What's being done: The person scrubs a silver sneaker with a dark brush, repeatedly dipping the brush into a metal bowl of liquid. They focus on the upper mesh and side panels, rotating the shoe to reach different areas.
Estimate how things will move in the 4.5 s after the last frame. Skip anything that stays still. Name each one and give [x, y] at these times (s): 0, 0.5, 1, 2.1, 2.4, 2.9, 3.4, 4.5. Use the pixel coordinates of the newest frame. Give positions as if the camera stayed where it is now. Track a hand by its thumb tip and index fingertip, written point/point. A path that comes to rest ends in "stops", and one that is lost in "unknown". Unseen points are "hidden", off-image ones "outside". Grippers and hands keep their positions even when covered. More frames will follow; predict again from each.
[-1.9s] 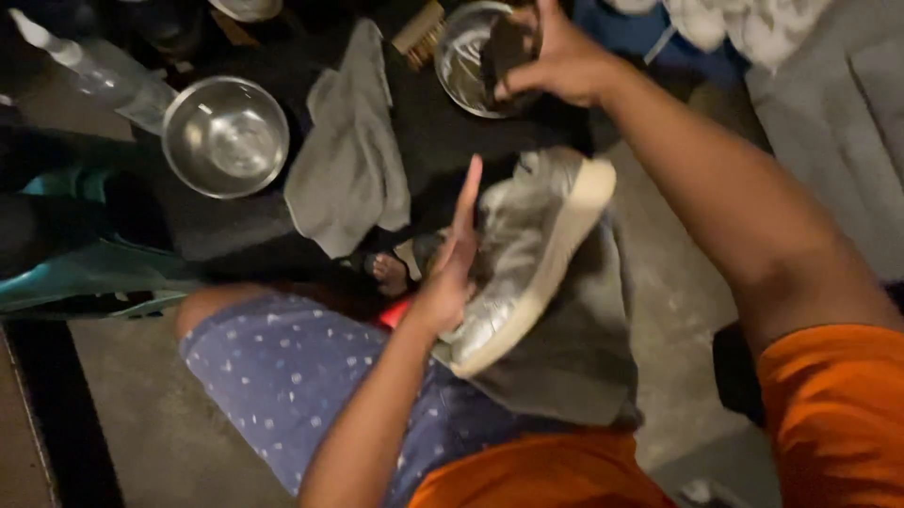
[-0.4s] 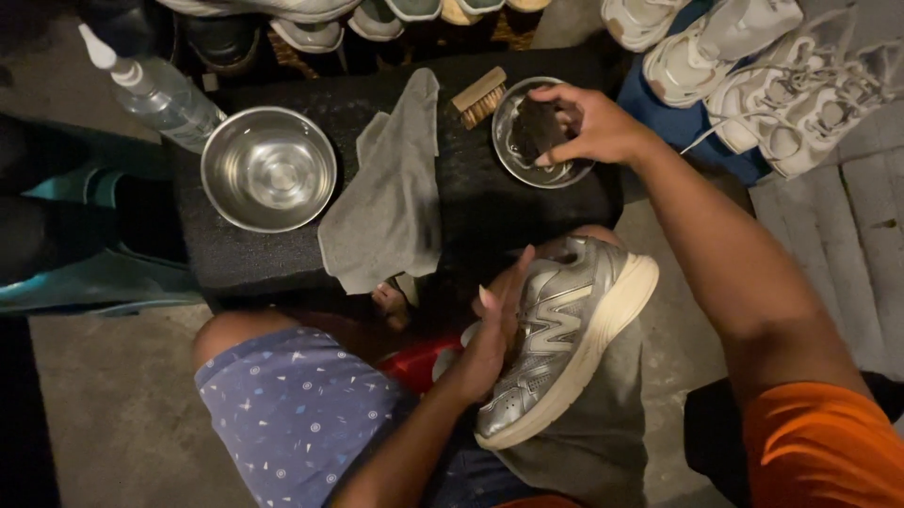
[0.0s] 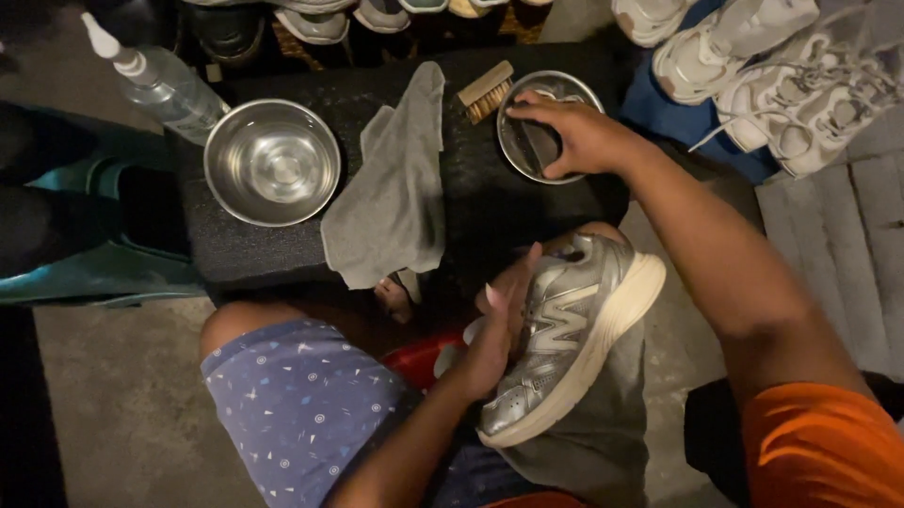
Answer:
silver sneaker: [572, 333] [571, 338] [568, 351] [575, 356] [582, 366] [596, 413] [622, 452] [613, 406]
dark scrubbing brush: [535, 140] [565, 104] [575, 113] [580, 111] [639, 125] [690, 387] [687, 411] [618, 478]
left hand: [489, 292]/[537, 250] [490, 291]/[538, 252] [487, 304]/[539, 258] [501, 327]/[552, 272] [497, 333]/[551, 286] [558, 390]/[582, 330] [625, 454]/[634, 373] [587, 422]/[577, 346]
right hand: [554, 179]/[509, 112] [570, 144]/[561, 55] [577, 92]/[577, 76] [573, 90]/[594, 73] [691, 81]/[623, 101] [734, 402]/[692, 342] [670, 429]/[706, 369] outside/[598, 472]

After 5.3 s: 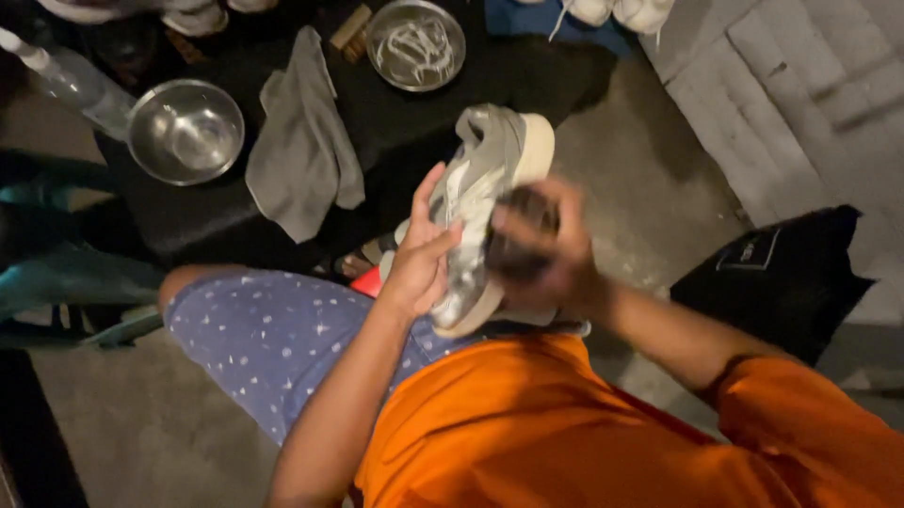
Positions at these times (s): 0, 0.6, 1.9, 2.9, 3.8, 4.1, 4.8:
silver sneaker: [480, 212] [490, 205] [489, 228] [497, 199] [502, 211] stops
dark scrubbing brush: [520, 234] [512, 249] [541, 171] [516, 245] [548, 179] [548, 172] [553, 187]
left hand: [460, 220]/[437, 166] [466, 234]/[470, 192] [462, 230]/[466, 193] [473, 226]/[481, 184] [483, 208]/[487, 168] [481, 221]/[481, 182] [473, 210]/[470, 167]
right hand: [482, 270]/[494, 215] [482, 300]/[488, 236] [505, 202]/[531, 145] [487, 296]/[491, 232] [514, 215]/[531, 152] [515, 205]/[537, 144] [517, 231]/[546, 155]

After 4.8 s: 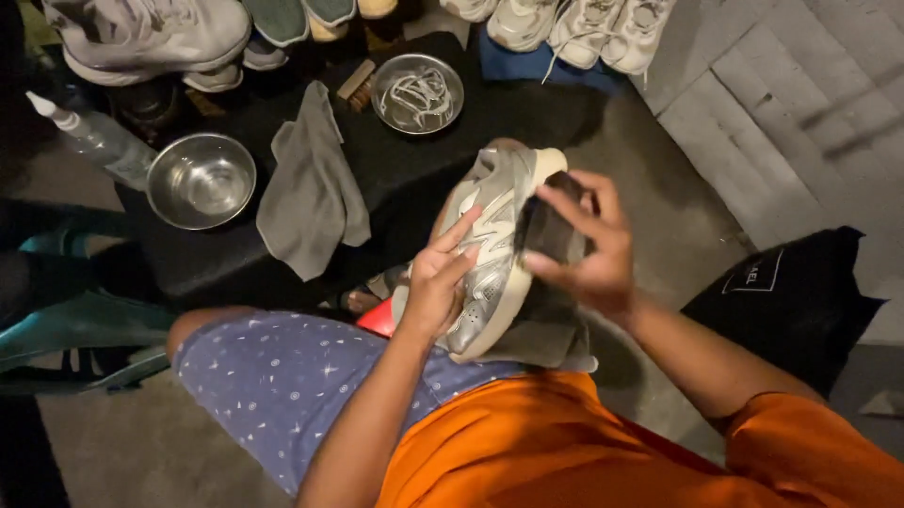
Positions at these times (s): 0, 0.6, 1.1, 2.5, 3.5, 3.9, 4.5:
dark scrubbing brush: [552, 223] [528, 236] [523, 256] [599, 179] [549, 183] [528, 242] [544, 207]
left hand: [476, 247]/[472, 205] [497, 267]/[475, 209] [509, 289]/[493, 208] [496, 295]/[478, 222] [498, 280]/[473, 213] [504, 282]/[479, 213] [498, 279]/[474, 219]
right hand: [520, 266]/[544, 193] [501, 277]/[516, 214] [493, 297]/[501, 235] [634, 173]/[606, 143] [542, 198]/[549, 150] [503, 288]/[508, 225] [507, 249]/[518, 191]

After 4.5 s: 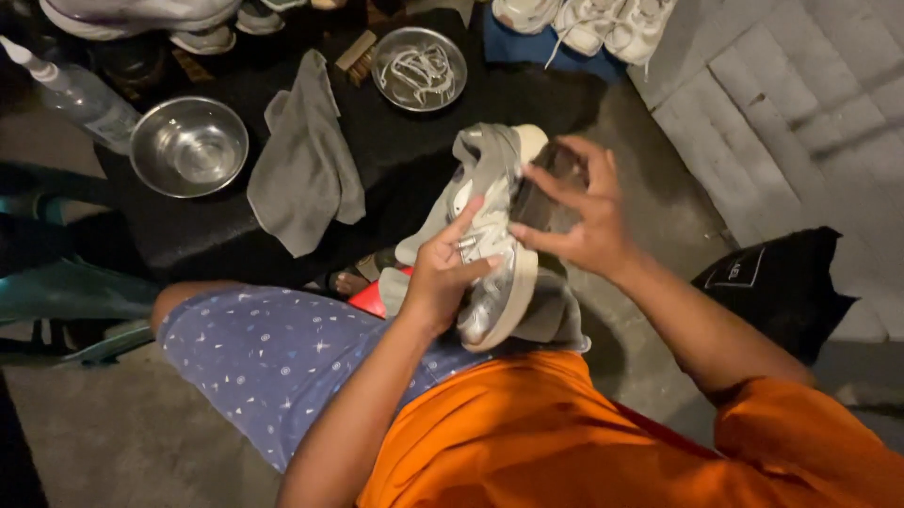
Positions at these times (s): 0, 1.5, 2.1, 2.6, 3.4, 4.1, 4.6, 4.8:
silver sneaker: [497, 233] [489, 228] [487, 227] [487, 224] [487, 221] [502, 197] stops
dark scrubbing brush: [551, 188] [533, 200] [509, 217] [509, 224] [512, 225] [567, 174] [568, 171] [554, 171]
left hand: [500, 260]/[477, 199] [494, 253]/[469, 190] [496, 256]/[469, 190] [495, 266]/[471, 196] [494, 255]/[470, 191] [498, 222]/[475, 177] [505, 229]/[478, 173] [504, 226]/[475, 168]
right hand: [511, 230]/[526, 170] [506, 236]/[529, 187] [487, 267]/[509, 210] [493, 278]/[504, 217] [494, 280]/[494, 223] [601, 194]/[584, 145] [601, 184]/[588, 141] [576, 177]/[569, 140]

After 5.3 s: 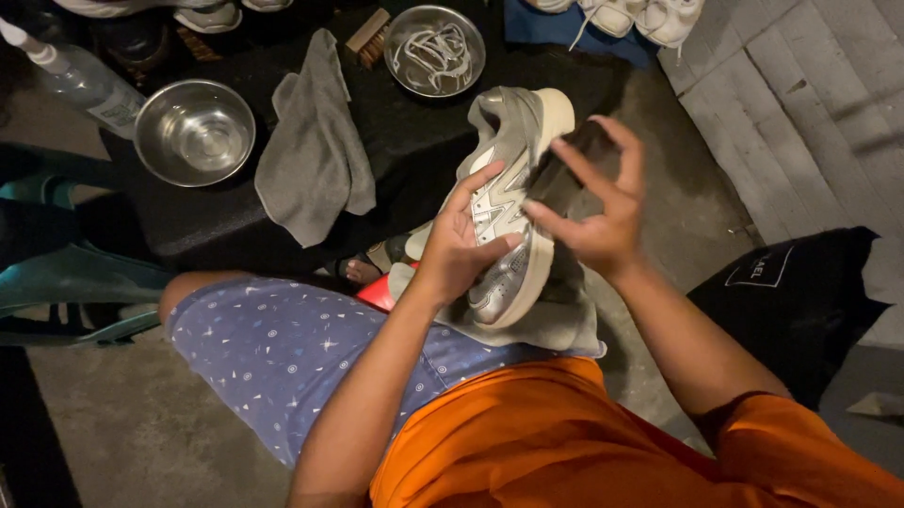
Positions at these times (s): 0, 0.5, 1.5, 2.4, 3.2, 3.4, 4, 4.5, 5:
silver sneaker: [511, 206] [511, 209] [513, 228] [498, 229] stops
dark scrubbing brush: [568, 169] [554, 197] [561, 86] [418, 54] [413, 52] [416, 40] [437, 26] [434, 37] [427, 34]
left hand: [524, 238]/[500, 161] [529, 239]/[507, 159] [465, 171]/[514, 158] [398, 201]/[439, 168] [377, 204]/[438, 163] [381, 197]/[444, 159] [383, 200]/[448, 162] [380, 197]/[446, 153] [389, 204]/[458, 163]
right hand: [528, 206]/[560, 145] [525, 236]/[542, 170] [588, 39]/[551, 65] [416, 88]/[403, 19] [415, 83]/[401, 21] [415, 63]/[414, 19] [434, 9]/outside [428, 13]/[423, 19] [407, 7]/[416, 12]

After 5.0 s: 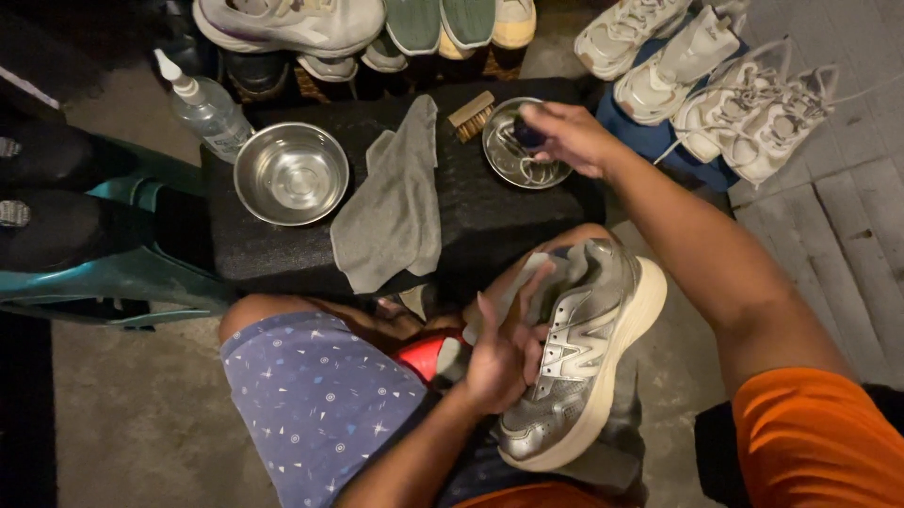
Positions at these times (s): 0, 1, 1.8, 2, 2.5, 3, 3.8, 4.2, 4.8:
silver sneaker: [583, 353] [583, 350] [597, 368] [602, 369] [603, 364] [592, 351] [597, 358] [597, 352] [594, 360]
dark scrubbing brush: [531, 130] [542, 121] [673, 248] [659, 350] [670, 348] [660, 343] [660, 342] [618, 375] [641, 344]
left hand: [475, 305]/[544, 271] [471, 310]/[548, 272] [605, 390]/[603, 299] [618, 417]/[618, 306] [606, 405]/[603, 301] [558, 330]/[587, 298] [526, 314]/[607, 309] [533, 315]/[610, 311] [517, 311]/[605, 310]
right hand: [523, 106]/[525, 106] [542, 83]/[547, 86] [687, 253]/[659, 208] [643, 392]/[670, 306] [620, 361]/[658, 320] [611, 352]/[651, 312] [607, 347]/[653, 316] [569, 401]/[606, 357] [597, 359]/[635, 317]

